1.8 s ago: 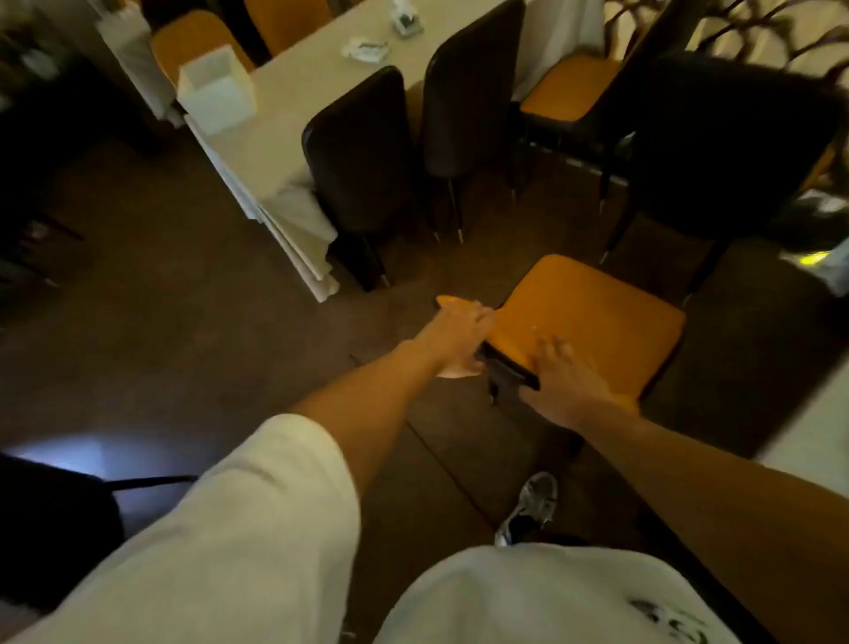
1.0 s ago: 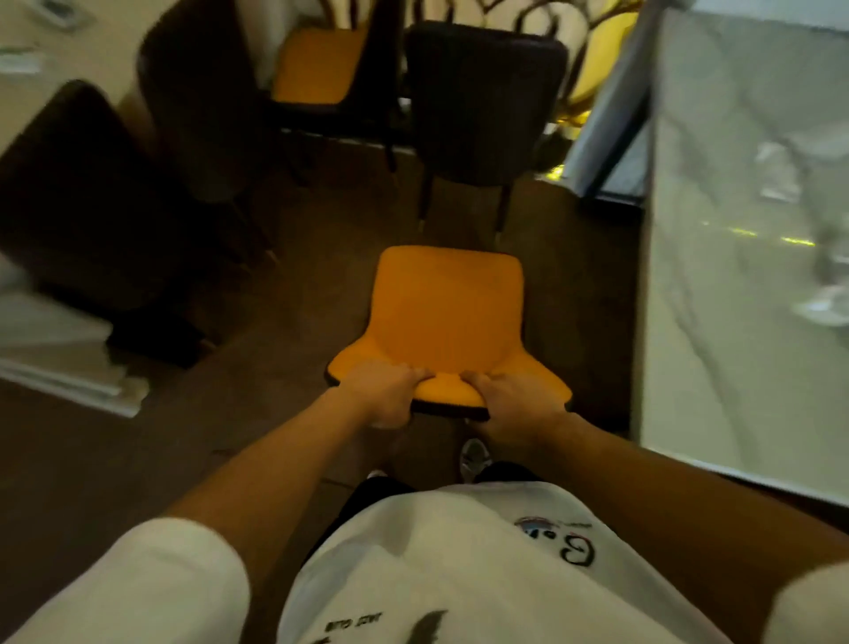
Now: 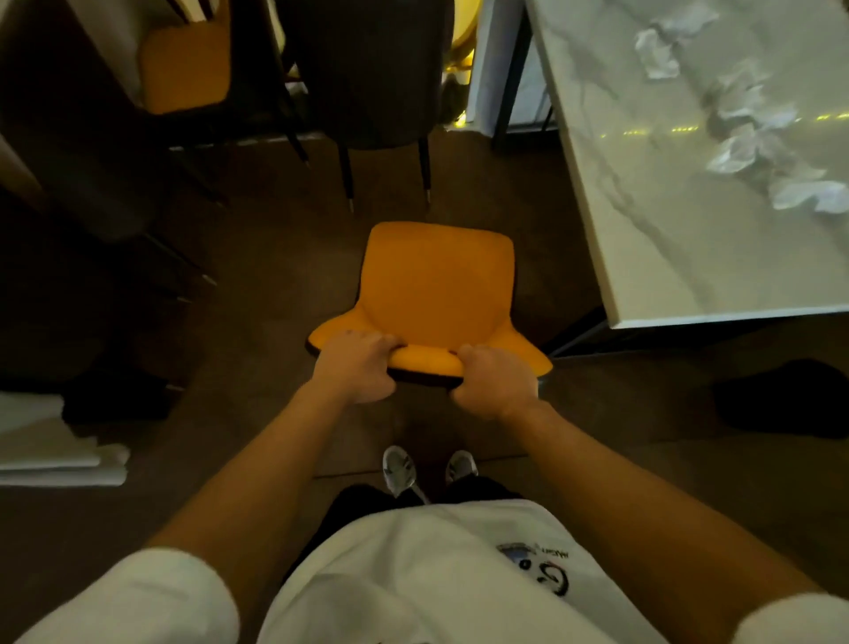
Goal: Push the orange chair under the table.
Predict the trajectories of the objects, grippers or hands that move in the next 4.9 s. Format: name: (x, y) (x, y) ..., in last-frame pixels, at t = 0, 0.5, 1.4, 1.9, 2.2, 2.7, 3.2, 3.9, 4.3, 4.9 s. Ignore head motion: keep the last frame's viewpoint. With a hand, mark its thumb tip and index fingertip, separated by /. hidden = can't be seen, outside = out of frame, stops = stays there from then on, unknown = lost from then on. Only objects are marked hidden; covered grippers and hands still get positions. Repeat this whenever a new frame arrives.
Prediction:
orange chair with dark back: (432, 305) (401, 307) (367, 294) (295, 281) (283, 267) (274, 250) (248, 216) (240, 206) (240, 169) (255, 145)
left hand: (385, 375)/(404, 348) (392, 378)/(403, 349) (346, 382)/(357, 355) (239, 348)/(270, 326) (215, 313)/(255, 294) (202, 285)/(245, 268) (178, 248)/(225, 242) (161, 212)/(204, 210) (165, 167)/(209, 171) (193, 146)/(240, 153)
right hand: (453, 387)/(457, 370) (443, 392)/(451, 371) (389, 403)/(408, 363) (270, 384)/(304, 357) (246, 354)/(275, 337) (227, 328)/(259, 310) (186, 285)/(223, 276) (176, 257)/(212, 249) (177, 208)/(212, 211) (190, 175)/(230, 185)

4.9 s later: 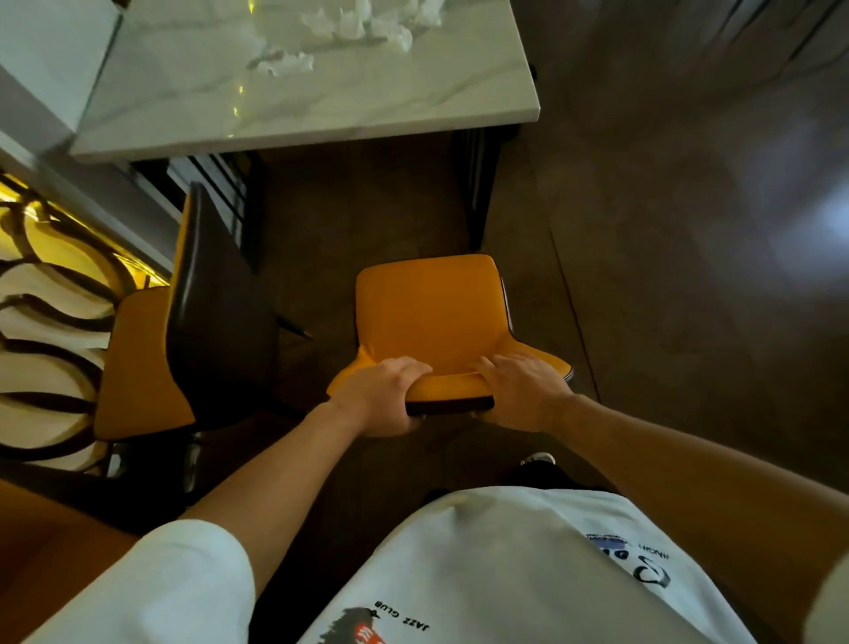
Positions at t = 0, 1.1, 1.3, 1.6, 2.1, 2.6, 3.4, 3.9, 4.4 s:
orange chair with dark back: (435, 332) (424, 236) (425, 227) (426, 215) (425, 196) (418, 174) (415, 137) (411, 119) (413, 106)
left hand: (429, 413)/(433, 361) (433, 309)/(436, 279) (431, 300)/(434, 273) (429, 285)/(434, 260) (427, 264)/(431, 242) (420, 235)/(425, 214) (412, 193)/(418, 174) (408, 166)/(414, 151) (404, 142)/(410, 125)
right hand: (468, 411)/(473, 370) (467, 308)/(470, 285) (466, 298)/(468, 274) (460, 280)/(466, 259) (457, 260)/(463, 240) (450, 229)/(457, 212) (440, 184)/(450, 173) (437, 157)/(448, 150) (432, 132)/(442, 127)

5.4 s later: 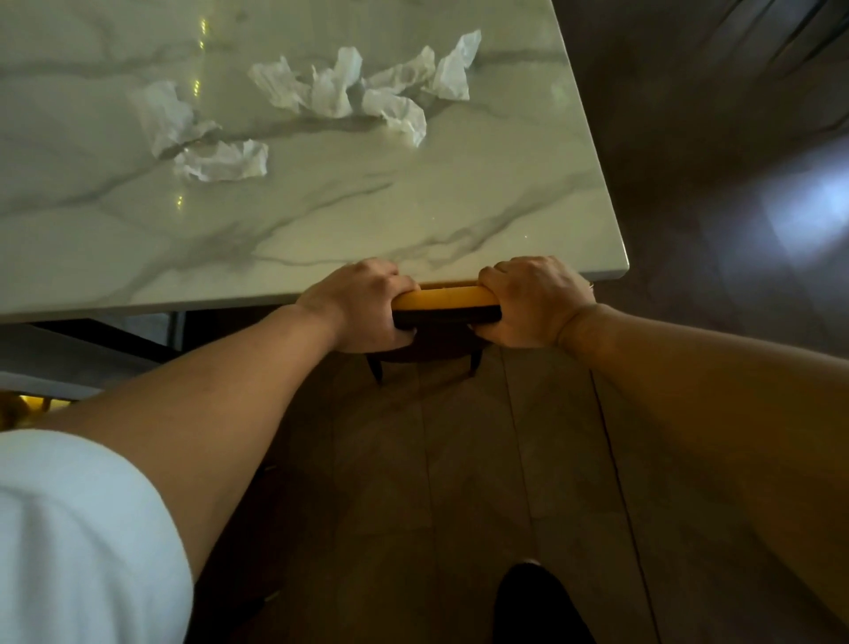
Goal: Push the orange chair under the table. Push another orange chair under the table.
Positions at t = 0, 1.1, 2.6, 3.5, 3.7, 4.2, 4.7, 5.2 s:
orange chair with dark back: (440, 316) (417, 317) stops
left hand: (414, 329)/(420, 290) (201, 433)/(147, 384) outside outside outside outside outside outside
right hand: (468, 323)/(484, 288) (289, 422)/(229, 346) outside outside outside outside outside outside

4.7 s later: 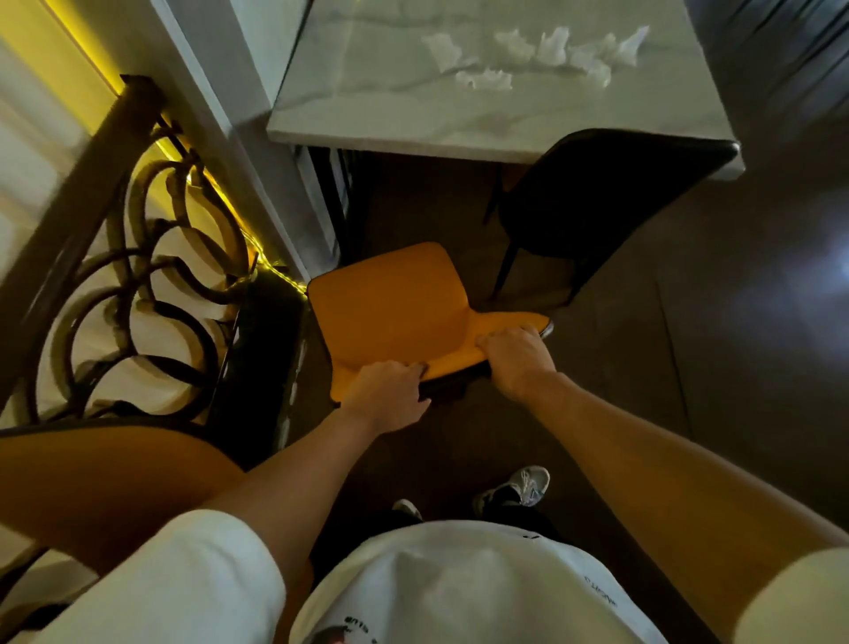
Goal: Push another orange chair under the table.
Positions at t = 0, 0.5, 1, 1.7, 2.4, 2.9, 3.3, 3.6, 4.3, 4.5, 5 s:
orange chair with dark back: (405, 325) (394, 312) (393, 272) (391, 220) (380, 179) (376, 160) (375, 149) (376, 137) (378, 119) (377, 117) (382, 113)
left hand: (430, 392)/(419, 370) (383, 382)/(395, 345) (375, 343)/(383, 310) (372, 281)/(380, 256) (366, 231)/(367, 216) (361, 207)/(363, 190) (360, 186)/(360, 171) (361, 167)/(360, 156) (361, 132)/(361, 118) (362, 128)/(361, 116) (360, 138)/(362, 120)
right hand: (495, 362)/(481, 358) (422, 387)/(450, 359) (402, 344)/(427, 327) (399, 280)/(422, 273) (391, 236)/(415, 232) (384, 207)/(407, 207) (380, 185)/(405, 189) (380, 167)/(407, 172) (385, 130)/(411, 137) (386, 127)/(412, 135) (386, 127)/(408, 129)

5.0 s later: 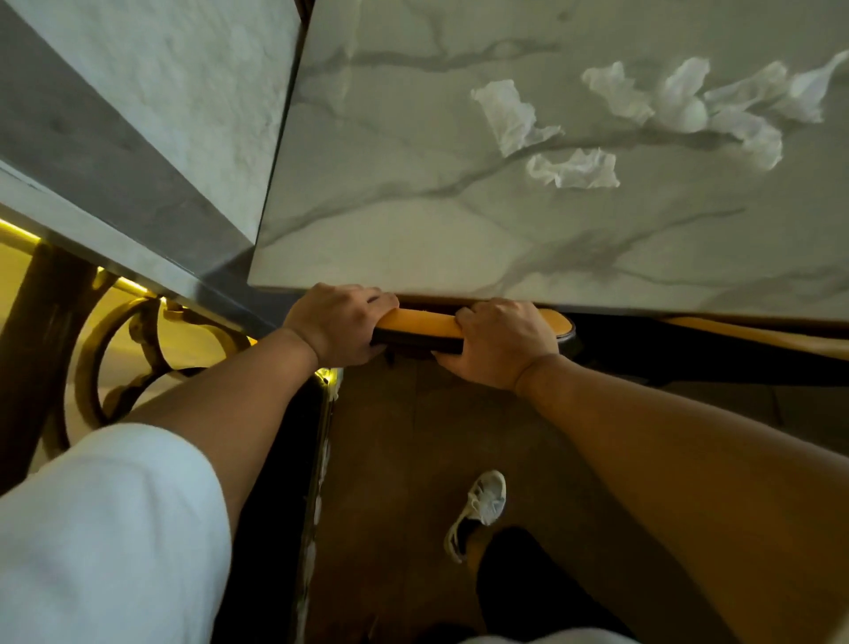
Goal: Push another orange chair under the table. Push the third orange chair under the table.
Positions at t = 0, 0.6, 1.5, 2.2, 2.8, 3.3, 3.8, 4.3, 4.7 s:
orange chair with dark back: (424, 329) (458, 330) (603, 323) hidden hidden hidden hidden hidden hidden
left hand: (386, 341)/(389, 304) (454, 373)/(442, 297) outside outside outside outside outside outside outside
right hand: (432, 347)/(468, 340) (452, 359)/(461, 325) outside outside outside outside outside outside outside

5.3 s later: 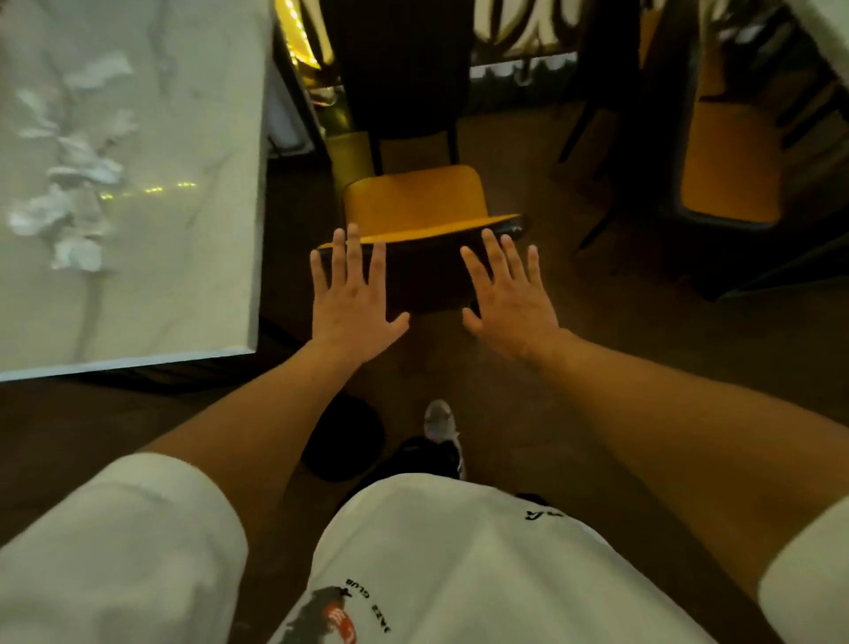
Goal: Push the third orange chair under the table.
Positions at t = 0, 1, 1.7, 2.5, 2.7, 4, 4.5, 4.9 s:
orange chair with dark back: (418, 232) (414, 219) (472, 255) (442, 229) (419, 225) (409, 193) (395, 191) (373, 195)
left hand: (410, 309)/(376, 231) (395, 263)/(405, 260) (558, 292)/(541, 276) (524, 244)/(497, 220) (493, 232)/(467, 210) (496, 158)/(473, 153) (484, 156)/(448, 149) (453, 152)/(416, 149)
right hand: (459, 303)/(467, 241) (452, 260)/(452, 245) (582, 250)/(581, 232) (539, 207)/(531, 198) (512, 196)/(498, 188) (494, 128)/(480, 133) (480, 120)/(463, 124) (450, 122)/(427, 130)

